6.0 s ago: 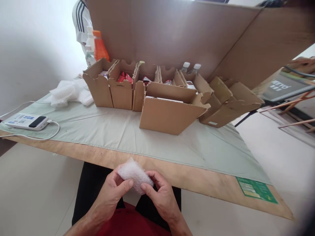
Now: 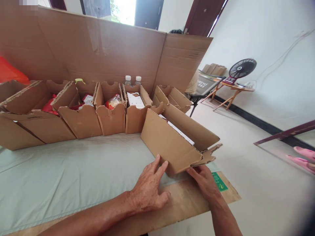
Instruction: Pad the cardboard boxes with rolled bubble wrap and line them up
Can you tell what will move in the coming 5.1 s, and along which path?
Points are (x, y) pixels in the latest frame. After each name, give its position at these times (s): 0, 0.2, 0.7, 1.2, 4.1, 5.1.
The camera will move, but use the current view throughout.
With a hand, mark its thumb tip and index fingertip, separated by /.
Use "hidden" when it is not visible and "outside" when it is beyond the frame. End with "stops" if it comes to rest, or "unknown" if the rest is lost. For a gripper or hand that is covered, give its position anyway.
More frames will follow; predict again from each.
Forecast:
open cardboard box with white carton: (137, 108) (137, 108) (137, 108) (137, 108) (137, 108) (142, 122)
left hand: (164, 196)/(166, 162) (168, 194)/(169, 162) (166, 191)/(167, 161) (160, 178)/(159, 157) (145, 144)/(148, 127) (142, 134)/(139, 136)
right hand: (186, 164)/(183, 158) (189, 165)/(188, 159) (186, 167)/(188, 166) (176, 170)/(182, 168) unknown

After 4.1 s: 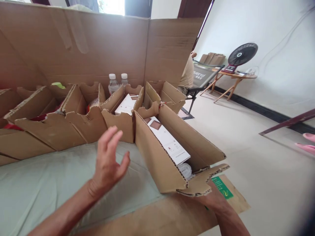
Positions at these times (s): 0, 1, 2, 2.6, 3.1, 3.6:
open cardboard box with white carton: hidden (164, 147) (160, 141) (154, 145) (158, 130) (145, 113)
open cardboard box with white carton: (123, 113) (121, 127) stops
left hand: (127, 152)/(126, 132) (119, 142)/(118, 143) (126, 163)/(137, 144) (145, 195)/(141, 171) (145, 159)/(142, 157) (126, 171)/(127, 172)

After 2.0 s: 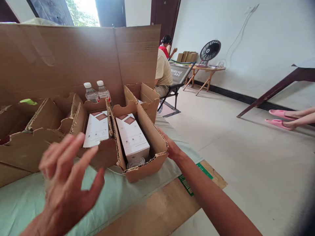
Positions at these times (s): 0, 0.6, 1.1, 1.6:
open cardboard box with white carton: (137, 141) (130, 146) (134, 130) (123, 117)
left hand: (102, 169)/(105, 149) (130, 196)/(122, 174) (127, 161)/(125, 160) (109, 178)/(112, 178)
right hand: (161, 132)/(146, 124) (140, 133)/(132, 122) (157, 152)/(149, 142) (139, 131)/(141, 134)

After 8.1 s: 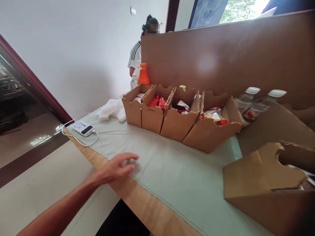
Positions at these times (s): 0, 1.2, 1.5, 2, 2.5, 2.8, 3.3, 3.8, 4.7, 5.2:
bubble wrap strip: hidden (123, 145) (179, 191) (191, 207) (177, 198) (173, 197) (180, 204) (179, 201) (171, 206) (177, 204)
left hand: (134, 165)/(139, 159) (114, 138)/(122, 136) (151, 170)/(153, 168) (164, 185)/(160, 185) (149, 165)/(154, 150) (151, 193)/(160, 177) (155, 193)/(167, 185) (141, 169)/(144, 159) (183, 162)/(196, 154) (146, 229)/outside

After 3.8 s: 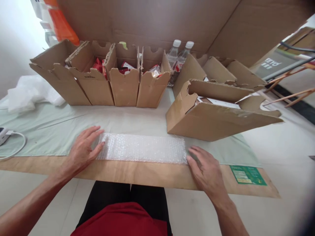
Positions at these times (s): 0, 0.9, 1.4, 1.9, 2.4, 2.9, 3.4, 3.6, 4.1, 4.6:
bubble wrap strip: (142, 148) (137, 155) (140, 151) (140, 137) (135, 139) (135, 142) (134, 143) (134, 147) (133, 145) (161, 162)
left hand: (104, 142)/(106, 132) (140, 120)/(149, 109) (121, 181)/(139, 173) (126, 149)/(128, 131) (128, 158)/(133, 152) (130, 163)/(134, 156) (128, 159)/(131, 150) (126, 153)/(129, 145) (126, 155)/(124, 145) (153, 158)/(149, 147)
right hand: (189, 156)/(187, 150) (147, 207)/(144, 182) (165, 206)/(150, 189) (147, 165)/(142, 156) (150, 157)/(144, 154) (146, 158)/(140, 157) (146, 157)/(140, 155) (146, 157)/(142, 149) (141, 150)/(137, 144) (173, 167)/(167, 164)

